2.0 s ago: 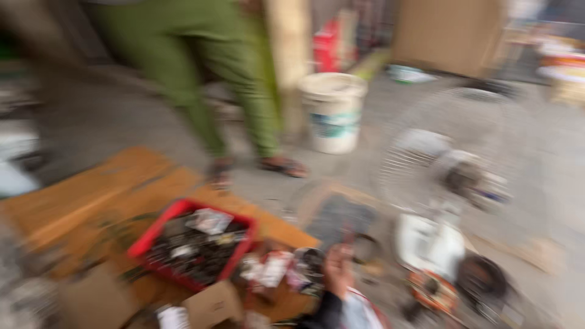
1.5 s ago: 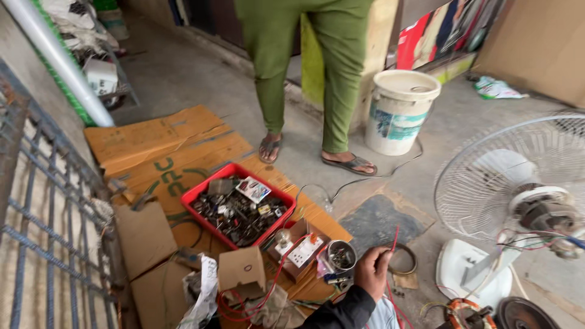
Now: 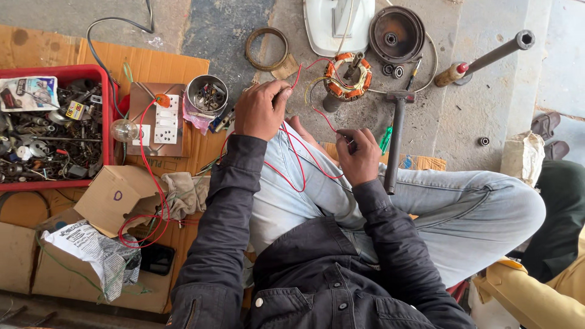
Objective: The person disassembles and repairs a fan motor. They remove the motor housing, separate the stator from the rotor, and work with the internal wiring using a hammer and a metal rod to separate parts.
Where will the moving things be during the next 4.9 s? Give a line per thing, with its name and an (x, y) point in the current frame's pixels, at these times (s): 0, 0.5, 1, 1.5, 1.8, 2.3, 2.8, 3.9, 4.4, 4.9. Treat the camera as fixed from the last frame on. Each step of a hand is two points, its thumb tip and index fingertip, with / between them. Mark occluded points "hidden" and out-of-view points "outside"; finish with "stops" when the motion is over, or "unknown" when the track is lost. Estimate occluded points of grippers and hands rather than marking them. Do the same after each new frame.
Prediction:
red test wire with orange plug: (297, 174) (296, 172) (294, 173) (296, 174) (298, 172) (299, 173) (300, 172) (304, 174) (305, 173) (289, 161)
left hand: (289, 90)/(286, 88) (287, 90)/(284, 88) (286, 90)/(285, 86) (287, 92)/(285, 89) (286, 93)/(284, 90) (287, 93)/(285, 90) (288, 91)/(286, 89) (290, 95)/(287, 92) (291, 94)/(288, 90) (248, 77)/(251, 71)
right hand: (340, 136)/(341, 134) (341, 136)/(342, 131) (343, 136)/(344, 132) (345, 136)/(345, 132) (345, 135)/(346, 131) (344, 134)/(346, 131) (346, 133)/(347, 130) (347, 137)/(349, 133) (348, 136)/(350, 132) (373, 122)/(374, 120)

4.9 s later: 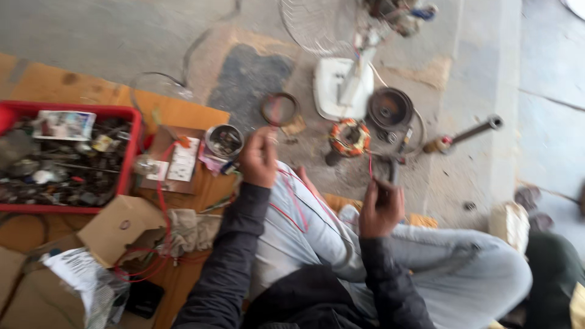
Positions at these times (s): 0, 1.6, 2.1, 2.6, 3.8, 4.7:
red test wire with orange plug: (297, 210) (292, 221) (268, 230) (329, 245) (329, 213) (349, 206)
left hand: (270, 136)/(272, 131) (68, 134)/(76, 142) (89, 303)/(73, 306) (340, 213)/(337, 184) (339, 139)/(347, 130) (368, 169)/(372, 162)
right hand: (373, 181)/(374, 180) (374, 225)/(371, 220) (413, 221)/(416, 220) (403, 209)/(397, 201) (349, 149)/(355, 129) (377, 171)/(389, 160)

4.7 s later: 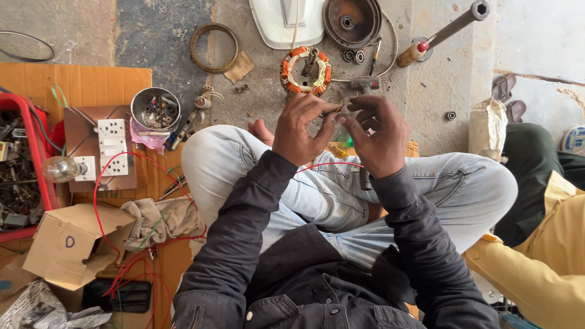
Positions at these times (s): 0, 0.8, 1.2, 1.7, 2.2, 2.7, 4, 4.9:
left hand: (332, 117)/(335, 107) (330, 117)/(332, 109) (330, 118)/(330, 110) (331, 121)/(332, 111) (342, 122)/(340, 110) (336, 118)/(338, 108) (334, 130)/(341, 111) (332, 123)/(342, 111)
right hand: (343, 117)/(355, 100) (350, 114)/(349, 105) (350, 116)/(345, 104) (347, 121)/(350, 112) (353, 118)/(349, 118) (350, 122)/(349, 116) (346, 129)/(351, 121) (345, 134)/(350, 127)

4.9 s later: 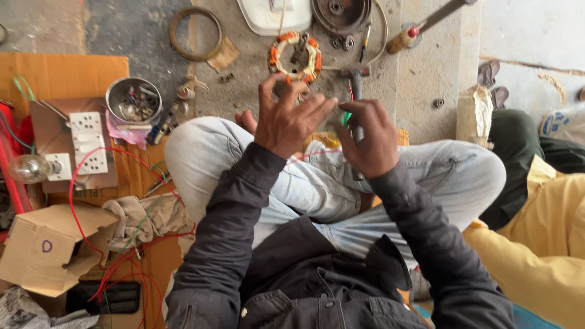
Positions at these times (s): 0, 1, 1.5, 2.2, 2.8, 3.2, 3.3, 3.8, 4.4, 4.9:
red test wire with orange plug: (315, 154) (307, 166) (309, 169) (308, 283) (295, 203) (287, 194) (292, 191) (293, 178) (278, 169) (284, 169)
left hand: (323, 109)/(333, 97) (329, 105)/(296, 54) (337, 126)/(329, 101) (285, 115)/(292, 102) (234, 56)/(229, 54) (320, 78)/(248, 43) (314, 79)/(249, 36) (312, 67)/(239, 27) (287, 55)/(283, 50) (273, 51)/(259, 47)
right hand: (336, 121)/(342, 113) (376, 104)/(376, 101) (390, 104)/(374, 93) (454, 163)/(483, 106) (440, 68)/(441, 56) (428, 41)/(419, 29) (420, 28)/(409, 19) (382, 6)/outside (345, 37)/(338, 33) (359, 1)/(354, 1)

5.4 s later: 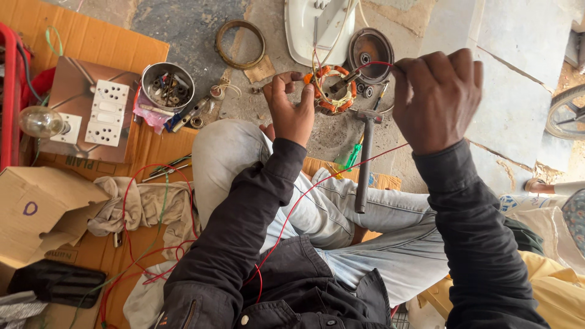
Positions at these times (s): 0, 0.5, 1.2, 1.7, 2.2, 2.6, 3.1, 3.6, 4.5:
red test wire with orange plug: (303, 194) (299, 192) (299, 182) (301, 180) (299, 180) (304, 178) (310, 183) (312, 183) (308, 192)
left hand: (311, 87)/(301, 77) (309, 90)/(302, 80) (321, 103)/(308, 83) (331, 103)/(310, 81) (329, 103)/(309, 77) (332, 99)/(311, 77) (337, 89)/(327, 85) (336, 90)/(327, 84) (331, 94)/(319, 86)
right hand: (404, 73)/(404, 76) (374, 72)/(382, 77) (358, 57)/(366, 56) (353, 69)/(359, 67) (361, 68)/(358, 60) (358, 73)/(357, 62) (358, 75)/(360, 70) (366, 72)/(362, 64) (358, 83)/(353, 73)

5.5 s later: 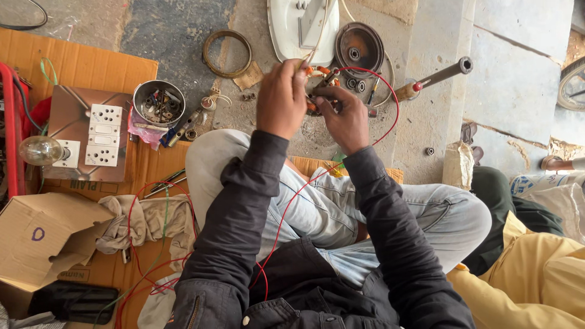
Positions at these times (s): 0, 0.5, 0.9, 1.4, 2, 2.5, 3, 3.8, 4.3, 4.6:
red test wire with orange plug: (304, 186) (303, 188) (305, 186) (319, 177) (314, 179) (311, 180) (305, 184) stops
left hand: (305, 72)/(304, 66) (299, 82)/(297, 76) (308, 85)/(302, 82) (308, 81)/(304, 76) (310, 80)/(306, 77) (315, 96)/(313, 92) (319, 97)/(314, 98) (321, 102)/(318, 98) stops
right hand: (320, 101)/(318, 92) (321, 105)/(317, 97) (317, 103)/(321, 95) (321, 101)/(326, 90) (323, 99)/(327, 91) (335, 103)/(343, 100) (329, 117)/(331, 109) (332, 92)/(345, 86) (346, 102)/(334, 89) (342, 106)/(331, 92)

